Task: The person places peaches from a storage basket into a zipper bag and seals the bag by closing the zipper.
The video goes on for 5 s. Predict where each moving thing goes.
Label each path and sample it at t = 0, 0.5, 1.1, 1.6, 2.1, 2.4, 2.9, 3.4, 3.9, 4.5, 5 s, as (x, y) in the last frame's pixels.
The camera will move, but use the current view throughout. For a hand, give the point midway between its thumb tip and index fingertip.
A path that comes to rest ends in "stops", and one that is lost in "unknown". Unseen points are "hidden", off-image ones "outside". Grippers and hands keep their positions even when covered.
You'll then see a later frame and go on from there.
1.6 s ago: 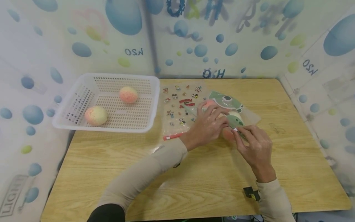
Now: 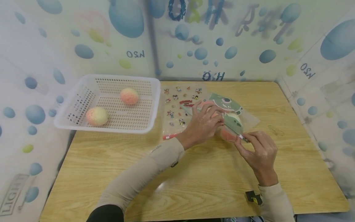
green-printed zipper bag of peaches: (226, 117) (224, 116) (224, 116) (221, 120) (217, 119) (218, 116) (227, 109) (233, 104) stops
left hand: (220, 123) (218, 122) (215, 122) (192, 129) (176, 134) (176, 135) (175, 134) (172, 132) (168, 131) (170, 134) (166, 130)
right hand: (240, 136) (240, 138) (239, 139) (220, 157) (201, 135) (206, 135) (217, 122) (227, 114) (229, 111) (212, 129) (202, 134)

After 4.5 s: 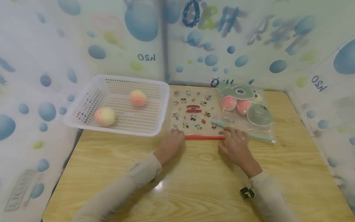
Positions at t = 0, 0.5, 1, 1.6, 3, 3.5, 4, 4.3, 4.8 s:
left hand: (176, 138) (174, 134) (174, 133) (181, 134) (179, 122) (173, 128) (153, 122) (144, 121) (137, 123)
right hand: (219, 136) (209, 140) (210, 132) (202, 138) (214, 125) (209, 123) (208, 124) stops

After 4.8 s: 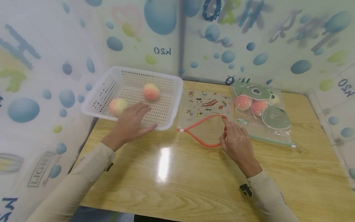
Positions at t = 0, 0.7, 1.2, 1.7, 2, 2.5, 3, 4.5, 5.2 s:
yellow-pink peach: (118, 107) (119, 107) (120, 107) (120, 107) (120, 107) (120, 107) (124, 106) (139, 107) (149, 109)
left hand: (150, 118) (134, 106) (122, 106) (120, 106) (120, 105) (121, 105) (124, 105) (135, 108) (144, 110)

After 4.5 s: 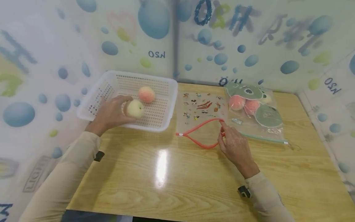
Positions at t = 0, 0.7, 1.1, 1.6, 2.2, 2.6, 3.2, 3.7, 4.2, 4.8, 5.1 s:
yellow-pink peach: (135, 109) (145, 111) (151, 112) (157, 114) (166, 120) (176, 128) (191, 142) (199, 145) (207, 132) (210, 130) (210, 130)
left hand: (131, 110) (140, 112) (146, 114) (152, 116) (160, 123) (170, 130) (186, 143) (195, 147) (195, 139) (189, 136) (186, 133)

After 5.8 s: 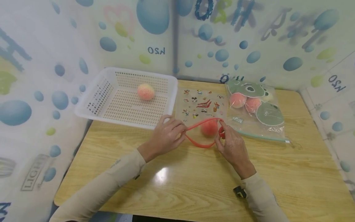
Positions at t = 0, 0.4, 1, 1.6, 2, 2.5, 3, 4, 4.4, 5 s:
yellow-pink peach: (146, 93) (146, 93) (146, 93) (146, 93) (146, 93) (145, 94) (143, 94) (154, 121) stops
left hand: (182, 131) (174, 121) (160, 108) (154, 101) (152, 98) (146, 98) (144, 97) (144, 97) (147, 101) (156, 114)

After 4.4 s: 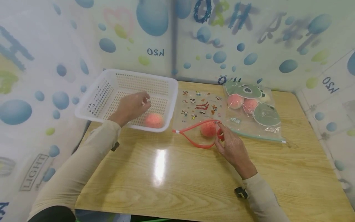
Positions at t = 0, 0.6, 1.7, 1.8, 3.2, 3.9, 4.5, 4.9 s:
yellow-pink peach: (154, 121) (154, 121) (154, 119) (154, 119) (161, 109) (168, 115) (176, 123) (179, 127)
left hand: (147, 101) (155, 114) (154, 118) (154, 118) (162, 109) (167, 117) (173, 125) (177, 130)

